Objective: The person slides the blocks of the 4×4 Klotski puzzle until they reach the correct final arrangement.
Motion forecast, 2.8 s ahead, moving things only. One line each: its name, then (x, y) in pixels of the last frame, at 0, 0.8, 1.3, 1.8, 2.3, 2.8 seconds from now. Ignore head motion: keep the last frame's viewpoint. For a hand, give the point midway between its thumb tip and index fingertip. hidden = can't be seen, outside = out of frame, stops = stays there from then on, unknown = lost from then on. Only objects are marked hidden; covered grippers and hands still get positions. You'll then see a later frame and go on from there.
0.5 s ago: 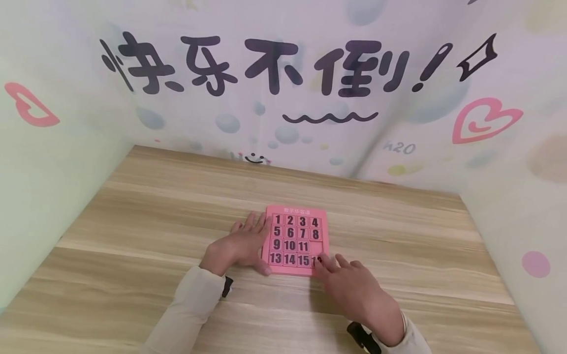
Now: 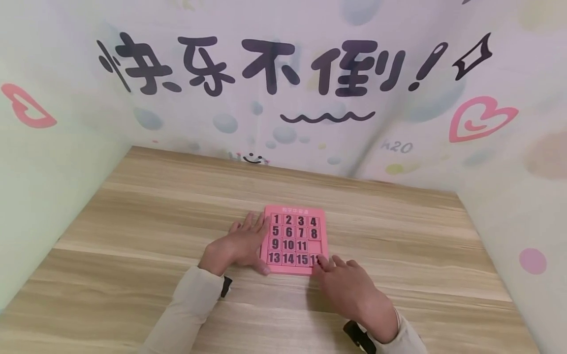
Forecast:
pink number 12 tile: (315, 261) (315, 247) stops
right hand: (317, 273) (318, 262) (318, 260) (316, 260) stops

